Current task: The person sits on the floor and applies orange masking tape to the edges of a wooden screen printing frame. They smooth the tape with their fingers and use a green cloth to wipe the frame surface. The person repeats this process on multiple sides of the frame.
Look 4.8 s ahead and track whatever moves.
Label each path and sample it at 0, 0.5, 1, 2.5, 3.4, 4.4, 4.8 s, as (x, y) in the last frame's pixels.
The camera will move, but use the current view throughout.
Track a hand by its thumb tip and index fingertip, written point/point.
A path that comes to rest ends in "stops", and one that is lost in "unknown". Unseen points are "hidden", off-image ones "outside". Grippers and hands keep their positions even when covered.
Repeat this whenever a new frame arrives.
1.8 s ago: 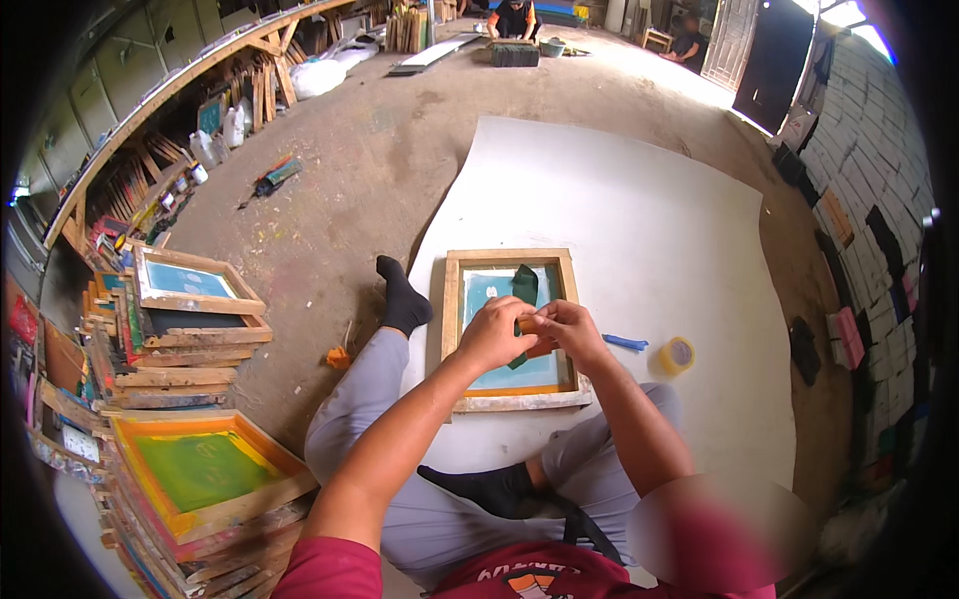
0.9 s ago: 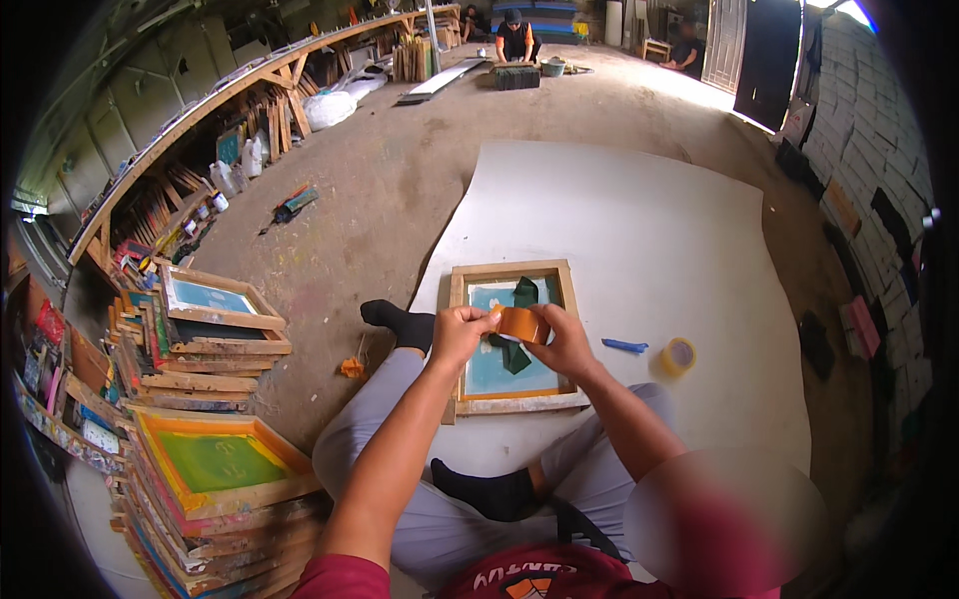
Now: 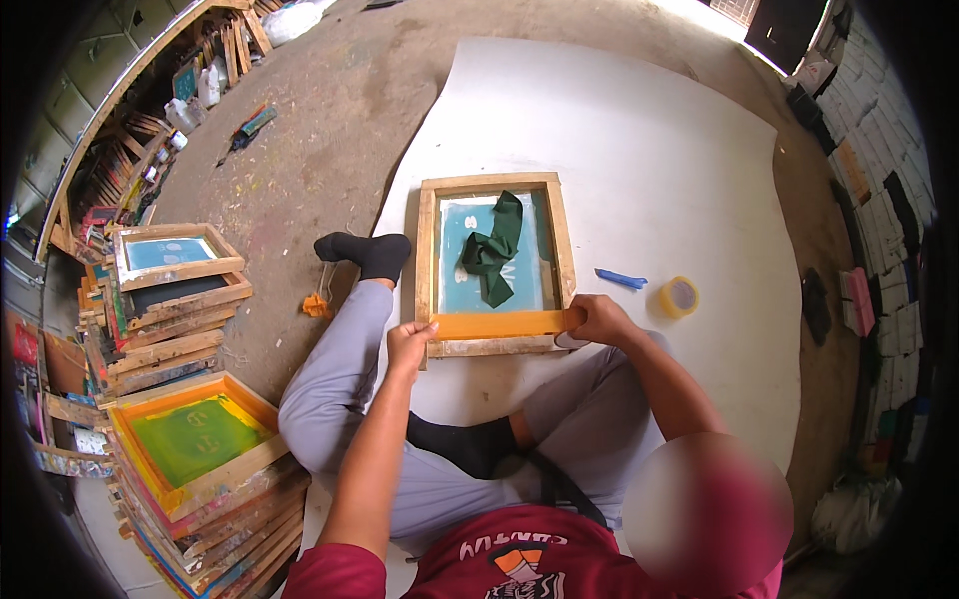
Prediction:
orange tape roll: (572, 328) (568, 318) (584, 285) (604, 298) stops
blue utility knife: (620, 279) (620, 279) (620, 279) (620, 279) (620, 279) (621, 265) (582, 291)
left hand: (437, 325)/(436, 330) (442, 323)/(441, 329) (439, 291)/(438, 298) (440, 307)/(434, 314) stops
right hand: (573, 325)/(574, 315) (562, 328)/(571, 318) (578, 313)/(580, 285) (592, 316)/(593, 304) (547, 307)/(569, 268) (627, 269)/(634, 270) (582, 297)/(587, 296)

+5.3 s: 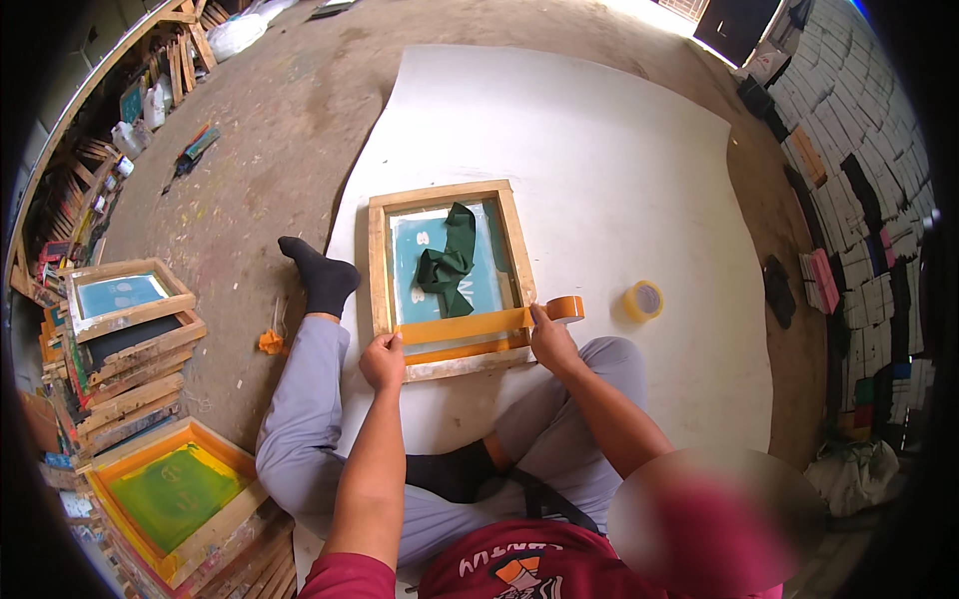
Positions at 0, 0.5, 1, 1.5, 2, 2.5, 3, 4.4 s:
orange tape roll: (565, 308) (565, 308) (565, 308) (563, 309) (579, 290) (595, 255) stops
blue utility knife: (535, 314) (533, 318) (550, 305) (566, 293) (589, 275) (598, 264) (593, 278) (593, 278)
right hand: (538, 327)/(536, 306) (538, 329)/(534, 305) (545, 344)/(539, 323) (560, 308)/(573, 304) (580, 289)/(587, 293) (593, 272)/(604, 259) (507, 317)/(499, 299) (529, 310)/(532, 309)

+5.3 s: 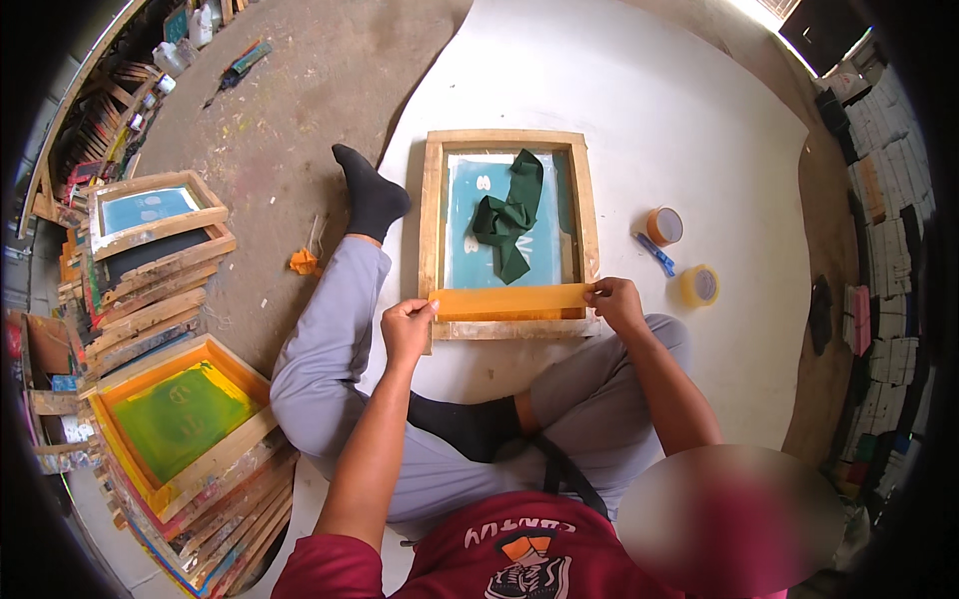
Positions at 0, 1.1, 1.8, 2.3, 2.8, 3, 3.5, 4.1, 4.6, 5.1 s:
strip of orange tape: (511, 299) (516, 246) (510, 237) (514, 248) (513, 262) (513, 268) (513, 275) stops
left hand: (436, 304)/(430, 306) (429, 308)/(424, 307) (433, 302)/(423, 299) (438, 310)/(435, 307) (437, 322)/(435, 319) (437, 324)/(436, 322) (435, 328)/(434, 327) stops
right hand: (586, 296)/(589, 293) (583, 302)/(588, 301) (584, 296)/(589, 294) (585, 306)/(580, 303) (579, 315)/(579, 313) stops

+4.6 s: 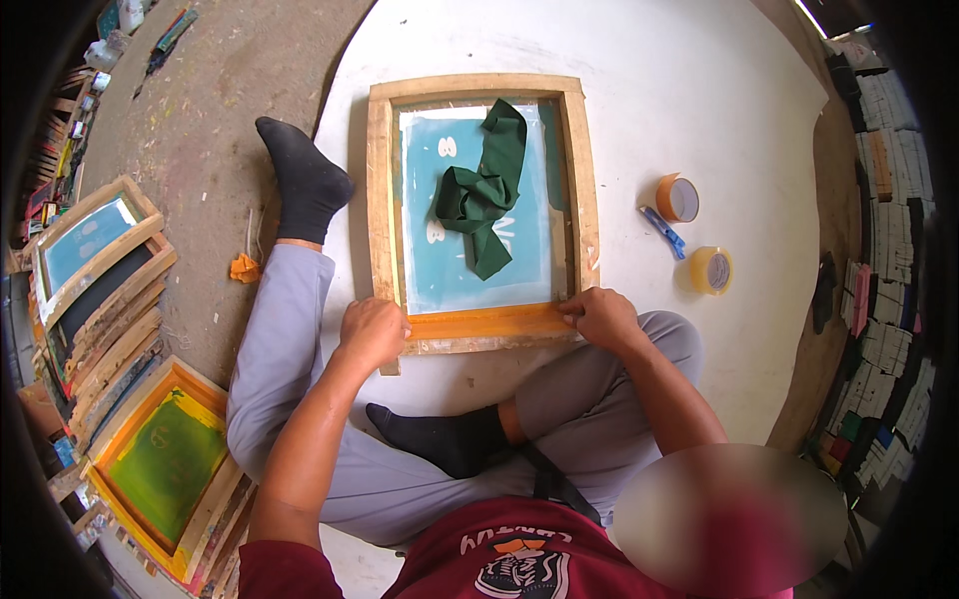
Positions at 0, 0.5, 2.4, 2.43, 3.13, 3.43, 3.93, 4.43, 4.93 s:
left hand: (402, 330)/(401, 335) (401, 330)/(405, 332) (424, 352)/(426, 328) (424, 348)/(425, 326) (479, 324)/(479, 301) (421, 330)/(422, 298) (417, 334)/(415, 305) (412, 329)/(403, 300) (414, 332)/(405, 304)
right hand: (572, 318)/(566, 311) (575, 313)/(572, 310) (556, 338)/(558, 313) (556, 335)/(559, 313) (534, 309)/(533, 296) (561, 317)/(558, 288) (573, 311)/(560, 285) stops

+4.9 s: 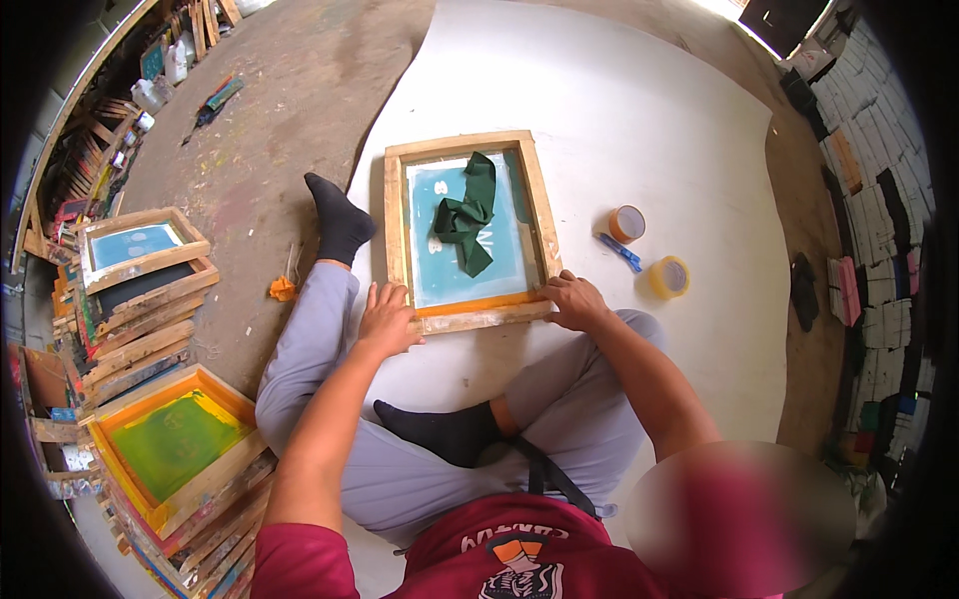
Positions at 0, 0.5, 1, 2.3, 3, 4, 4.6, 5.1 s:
dark green cloth: (466, 216) (466, 216) (466, 216) (466, 216) (452, 211) (427, 243) (423, 241) (467, 251)
left hand: (420, 340)/(412, 317) (412, 324)/(415, 316) (408, 325)/(410, 326) (489, 361)/(481, 314) (418, 331)/(393, 318) (418, 340)/(400, 319) stops
right hand: (550, 319)/(537, 295) (548, 305)/(537, 296) (554, 304)/(541, 299) (525, 358)/(520, 309) (476, 221)/(492, 208) (425, 329)/(426, 323) (423, 329)/(425, 322) (539, 308)/(541, 305)

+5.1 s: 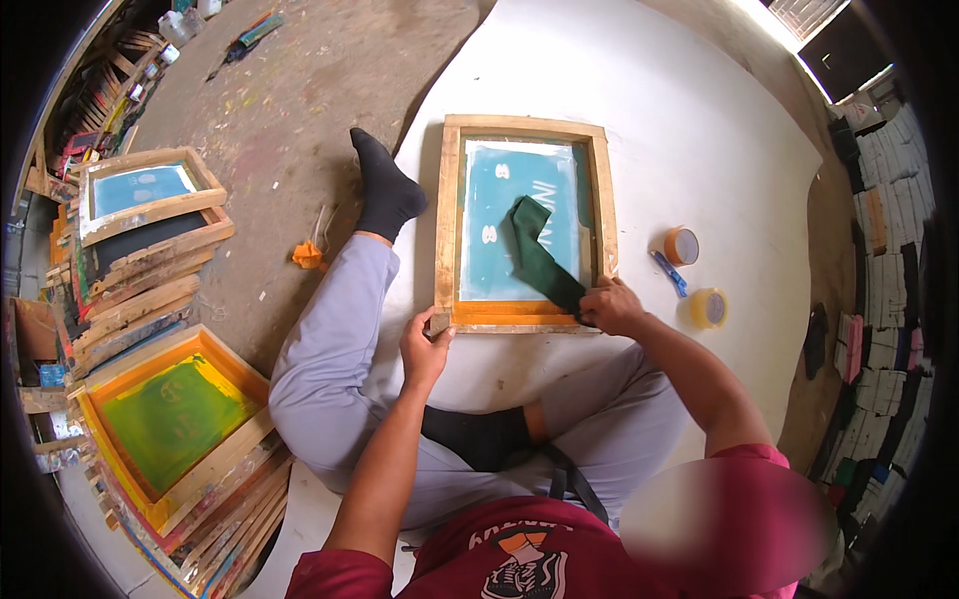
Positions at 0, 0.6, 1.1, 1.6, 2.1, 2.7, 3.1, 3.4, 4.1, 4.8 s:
dark green cloth: (541, 259) (515, 249) (510, 247) (514, 255) (528, 248) (510, 245) (508, 246) (511, 250) (513, 250) (537, 258)
right hand: (583, 318)/(585, 315) (467, 319)/(469, 314) (465, 318)/(467, 314) (542, 321)/(545, 314) (548, 321)/(549, 315) (464, 318)/(468, 317) (465, 315)/(468, 316) (522, 321)/(528, 317) (458, 322)/(462, 318) (580, 338)/(578, 333)

